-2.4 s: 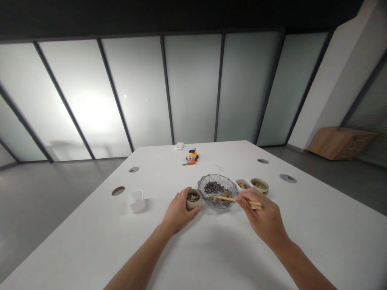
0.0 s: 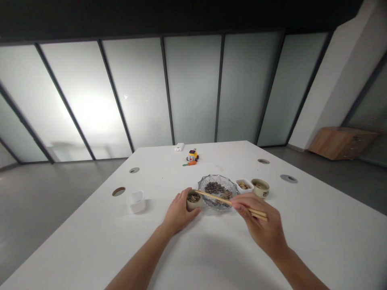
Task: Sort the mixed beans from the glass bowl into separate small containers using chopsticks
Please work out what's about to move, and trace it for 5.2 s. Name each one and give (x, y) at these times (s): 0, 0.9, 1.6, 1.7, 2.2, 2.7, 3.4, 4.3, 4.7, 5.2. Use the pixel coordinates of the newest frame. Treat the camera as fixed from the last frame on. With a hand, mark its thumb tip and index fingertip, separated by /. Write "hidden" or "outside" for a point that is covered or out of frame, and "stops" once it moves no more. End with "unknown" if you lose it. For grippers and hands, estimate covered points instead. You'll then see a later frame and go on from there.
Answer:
pair of wooden chopsticks: (230, 204) (238, 203) (237, 202) (237, 201) (237, 203) (242, 199) (243, 199) (244, 198) (252, 197) (240, 200)
right hand: (237, 203)/(234, 205) (237, 200)/(239, 207) (236, 199)/(235, 204) (238, 199)/(236, 202) (241, 202)/(237, 204) (243, 195)/(242, 198) (246, 195)/(242, 196) (253, 193)/(245, 197) (258, 194)/(249, 198) (237, 197)/(239, 204)

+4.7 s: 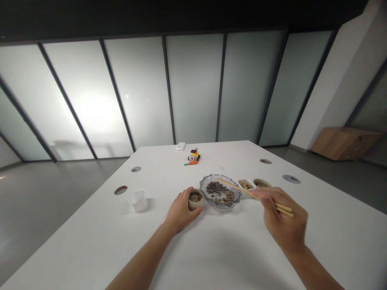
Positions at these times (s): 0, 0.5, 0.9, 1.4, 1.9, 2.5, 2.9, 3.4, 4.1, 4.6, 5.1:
pair of wooden chopsticks: (254, 197) (242, 200) (244, 198) (244, 197) (241, 202) (243, 198) (244, 196) (242, 198) (246, 197) (243, 199) (232, 201)
right hand: (260, 194)/(251, 197) (239, 196)/(241, 204) (242, 194)/(243, 201) (248, 196)/(246, 199) (245, 202)/(239, 204) (241, 195)/(240, 198) (246, 194)/(243, 196) (246, 197)/(241, 199) (244, 195)/(243, 198) (240, 195)/(239, 200) (240, 199)/(235, 204)

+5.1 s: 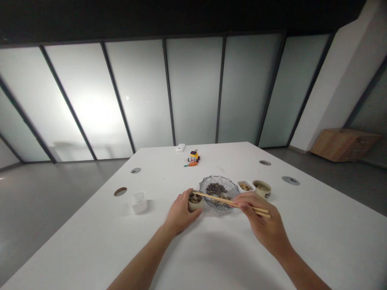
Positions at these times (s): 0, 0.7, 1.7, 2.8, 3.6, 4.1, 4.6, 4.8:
pair of wooden chopsticks: (232, 203) (243, 202) (240, 202) (235, 206) stops
right hand: (239, 201)/(235, 205) (242, 198)/(243, 205) (240, 198)/(240, 203) (234, 203)/(231, 207) (239, 200)/(237, 205) (234, 202)/(233, 205) (239, 203)/(235, 205) (239, 203)/(236, 206)

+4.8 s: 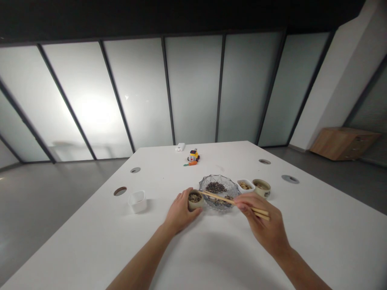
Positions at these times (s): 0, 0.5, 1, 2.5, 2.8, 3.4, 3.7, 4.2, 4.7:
pair of wooden chopsticks: (234, 204) (237, 206) (239, 203) (238, 205) (238, 201) (246, 199) (248, 202) stops
right hand: (240, 203)/(236, 205) (236, 202)/(236, 206) (244, 202)/(240, 206) (235, 200)/(235, 205) (241, 198)/(239, 202) (253, 193)/(248, 199) (251, 194)/(250, 201) (247, 196)/(246, 201) (248, 196)/(246, 201)

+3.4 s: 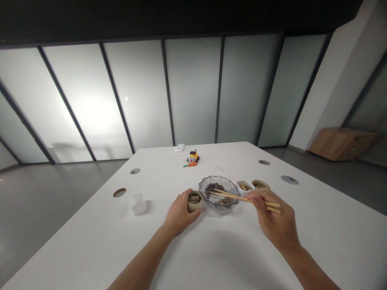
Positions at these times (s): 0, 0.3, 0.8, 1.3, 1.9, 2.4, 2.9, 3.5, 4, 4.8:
pair of wooden chopsticks: (246, 200) (247, 203) (245, 203) (247, 204) (243, 203) (236, 205) (247, 206) (246, 205) (245, 205) (239, 206)
right hand: (252, 194)/(247, 199) (251, 195)/(249, 202) (247, 196)/(245, 201) (247, 197)/(245, 202) (245, 197)/(242, 202) (243, 206)/(234, 205) (246, 200)/(248, 211) (249, 196)/(250, 207) (246, 198)/(248, 208) (237, 203)/(236, 207)

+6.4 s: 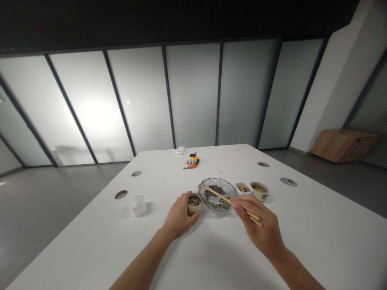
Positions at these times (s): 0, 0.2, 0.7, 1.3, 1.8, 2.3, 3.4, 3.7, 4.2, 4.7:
right hand: (237, 206)/(231, 207) (235, 211)/(228, 212) (242, 201)/(240, 205) (238, 200)/(240, 209) (239, 200)/(240, 206) (241, 206)/(235, 210) (233, 204)/(233, 208) (233, 203)/(233, 209) (232, 204)/(231, 209) (242, 203)/(236, 203)

